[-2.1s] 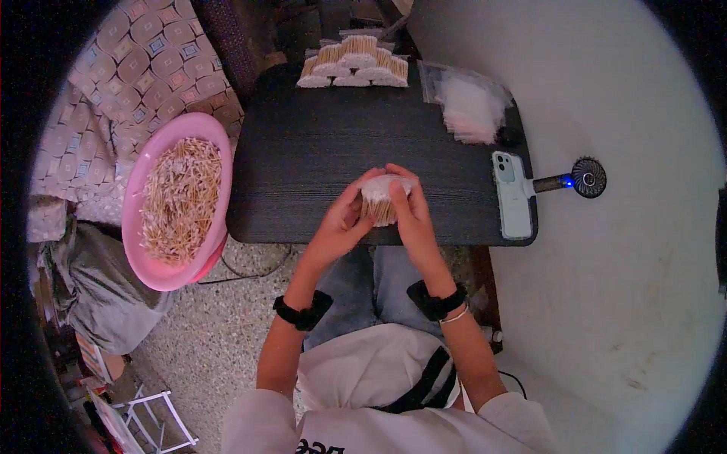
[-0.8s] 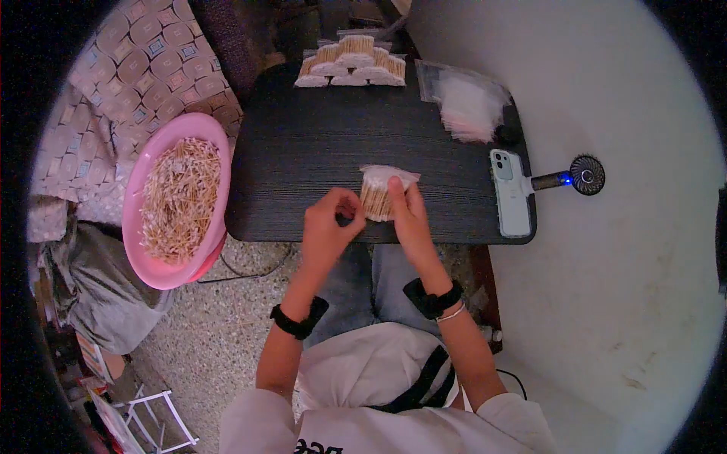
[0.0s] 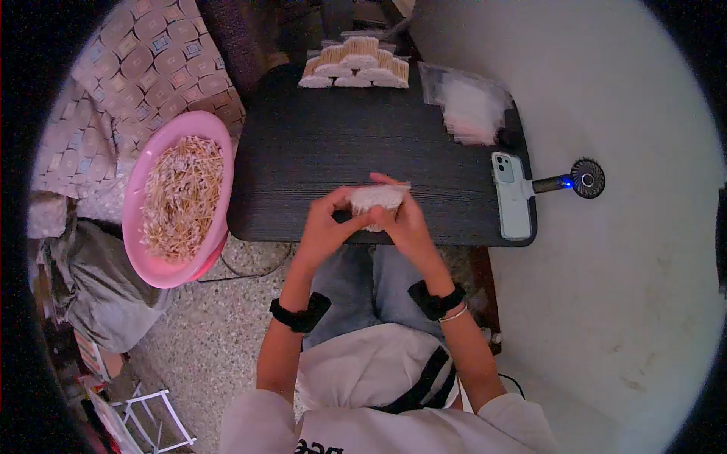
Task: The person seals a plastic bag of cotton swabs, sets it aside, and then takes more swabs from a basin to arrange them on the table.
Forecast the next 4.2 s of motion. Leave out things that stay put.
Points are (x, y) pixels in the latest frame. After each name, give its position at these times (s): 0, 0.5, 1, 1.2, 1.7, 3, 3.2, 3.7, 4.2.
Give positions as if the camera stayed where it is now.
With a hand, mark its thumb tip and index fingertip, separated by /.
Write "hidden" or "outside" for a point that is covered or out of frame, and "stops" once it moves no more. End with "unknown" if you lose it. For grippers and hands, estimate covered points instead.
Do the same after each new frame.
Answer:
left hand: (374, 215)/(369, 194) (363, 208)/(366, 198) (373, 212)/(364, 187) (372, 211)/(365, 188) (378, 215)/(366, 190) (359, 206)/(359, 186) (356, 202)/(354, 177) (360, 210)/(357, 182) (356, 204)/(350, 194)
right hand: (372, 209)/(372, 180) (374, 206)/(370, 183) (383, 200)/(375, 179) (384, 199)/(377, 178) (383, 203)/(375, 177) (371, 211)/(372, 186) (376, 205)/(377, 189) stops

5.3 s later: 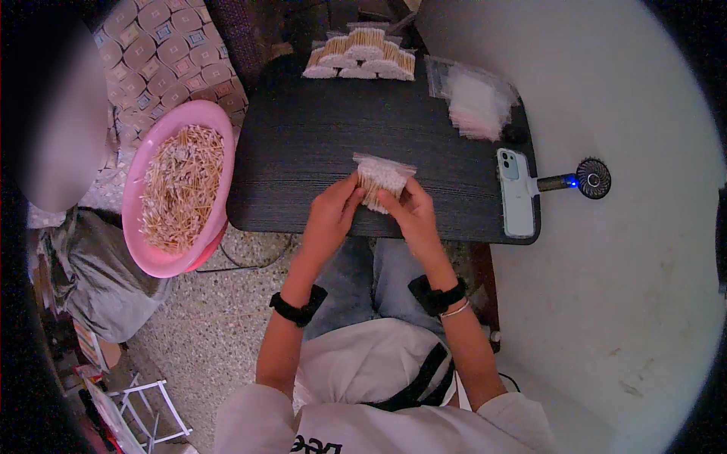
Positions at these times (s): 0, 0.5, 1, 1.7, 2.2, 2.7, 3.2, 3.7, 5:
clear zip bag of cotton swabs: (382, 184) (379, 187) (378, 187) (374, 189) (376, 191) (386, 191) (387, 204) (387, 207) (380, 197)
left hand: (363, 194)/(358, 173) (364, 192)/(363, 177) (366, 179)/(373, 167) (380, 185)/(380, 177) (373, 178)/(379, 175) (383, 185)/(382, 170) (378, 189)/(374, 181) (372, 185)/(376, 186) (365, 174)/(362, 175)
right hand: (381, 192)/(381, 174) (378, 197)/(378, 176) (380, 197)/(383, 167) (387, 178)/(387, 174) (385, 169)/(384, 170) (393, 182)/(388, 168) (389, 186)/(394, 176) (395, 186)/(394, 182) (399, 183)/(402, 186)

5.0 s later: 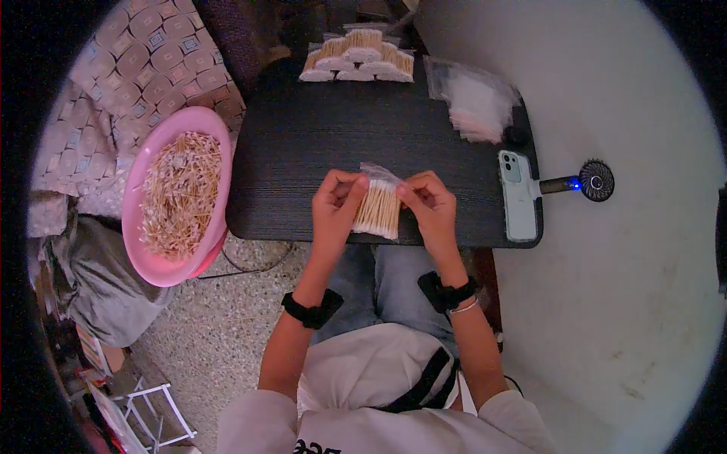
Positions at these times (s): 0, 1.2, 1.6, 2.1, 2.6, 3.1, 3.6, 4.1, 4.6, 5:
clear zip bag of cotton swabs: (379, 204) (401, 183) (402, 180) (414, 176) (413, 179) (410, 179) (397, 191) (389, 199) stops
left hand: (364, 181)/(361, 181) (387, 201)/(375, 169) (389, 204)/(385, 187) (390, 209)/(388, 179) (385, 203)/(388, 179) (380, 208)/(384, 179) (383, 200)/(377, 175) (380, 192)/(378, 170) (378, 197)/(378, 183) (386, 199)/(382, 180)
right hand: (398, 190)/(402, 192) (403, 183)/(408, 165) (409, 180)/(413, 161) (414, 176)/(420, 158) (413, 177)/(418, 161) (410, 178)/(416, 160) (401, 187)/(406, 164) (395, 194)/(399, 170) (393, 196)/(397, 169) (396, 188)/(399, 166)

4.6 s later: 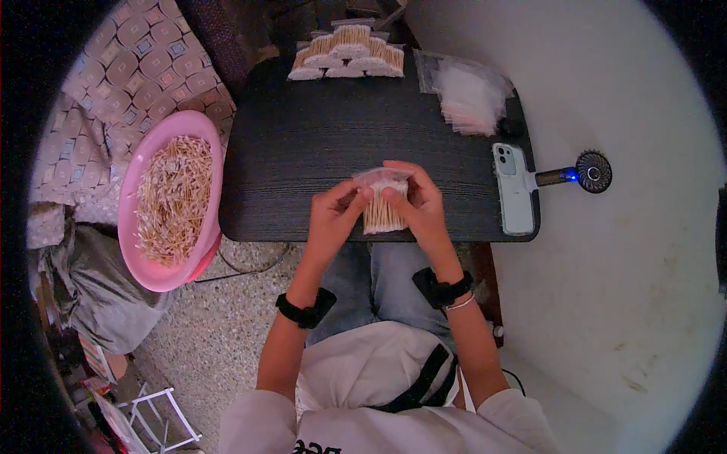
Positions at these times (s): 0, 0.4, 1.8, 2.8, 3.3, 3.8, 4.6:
left hand: (370, 194)/(369, 180) (378, 196)/(373, 177) (381, 202)/(374, 168) (371, 199)/(366, 168) (368, 190)/(369, 175) (360, 182)/(368, 174) (367, 187)/(368, 180)
right hand: (384, 193)/(388, 165) (387, 185)/(390, 162) (393, 183)/(387, 166) (378, 189)/(375, 174) (380, 185)/(373, 177) (383, 189)/(377, 173) (393, 191)/(396, 190)

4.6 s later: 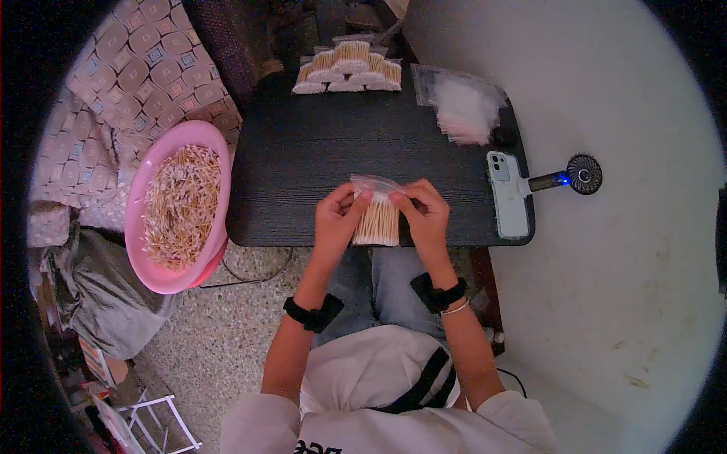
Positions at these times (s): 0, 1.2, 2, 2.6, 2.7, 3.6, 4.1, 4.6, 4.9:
clear zip bag of cotton swabs: (377, 213) (381, 197) (380, 204) (377, 204) (377, 204) (380, 203) (379, 206) (380, 197) (382, 193)
left hand: (367, 194)/(369, 188) (372, 199)/(366, 188) (370, 200)/(358, 194) (375, 208)/(358, 199) (375, 207)/(358, 199) (368, 197)/(358, 200) (368, 200)/(352, 203) (367, 197)/(360, 187) (373, 198)/(372, 194)
right hand: (392, 197)/(395, 197) (392, 190)/(398, 181) (382, 198)/(389, 187) (381, 198)/(387, 188) (381, 198)/(386, 188) (385, 196)/(390, 185) (381, 200)/(386, 188) (391, 194)/(395, 178) (389, 195)/(393, 171)

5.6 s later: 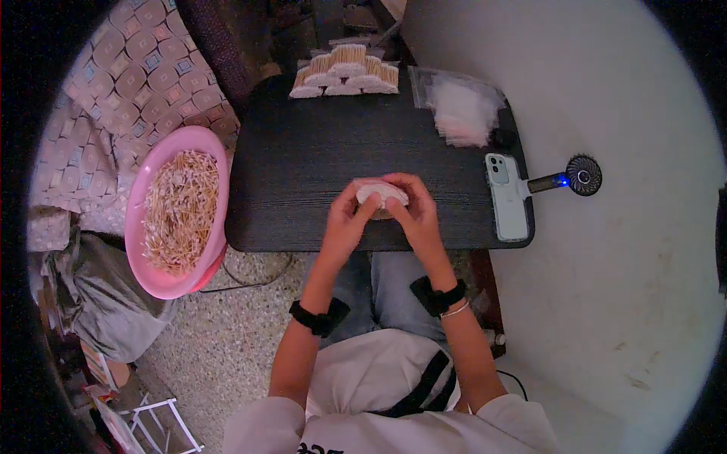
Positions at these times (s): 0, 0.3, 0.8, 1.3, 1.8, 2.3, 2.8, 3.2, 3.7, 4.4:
clear zip bag of cotton swabs: (382, 199) (384, 200) (379, 204) (381, 209) (382, 207) (383, 216) (375, 203) (370, 201) stops
left hand: (378, 196)/(379, 185) (384, 205)/(378, 188) (381, 203)/(374, 184) (378, 202)/(374, 189) (376, 200)/(374, 186) (378, 201)/(379, 192) (368, 191)/(366, 173) (250, 218)/(251, 197) (197, 258)/(183, 235) (179, 237)/(171, 234)
right hand: (387, 201)/(387, 179) (389, 197)/(387, 179) (385, 201)/(385, 187) (386, 199)/(387, 186) (391, 197)/(388, 184) (389, 198)/(388, 192) (388, 191)/(394, 165) (389, 192)/(388, 172) (386, 195)/(381, 181) (384, 197)/(379, 183)

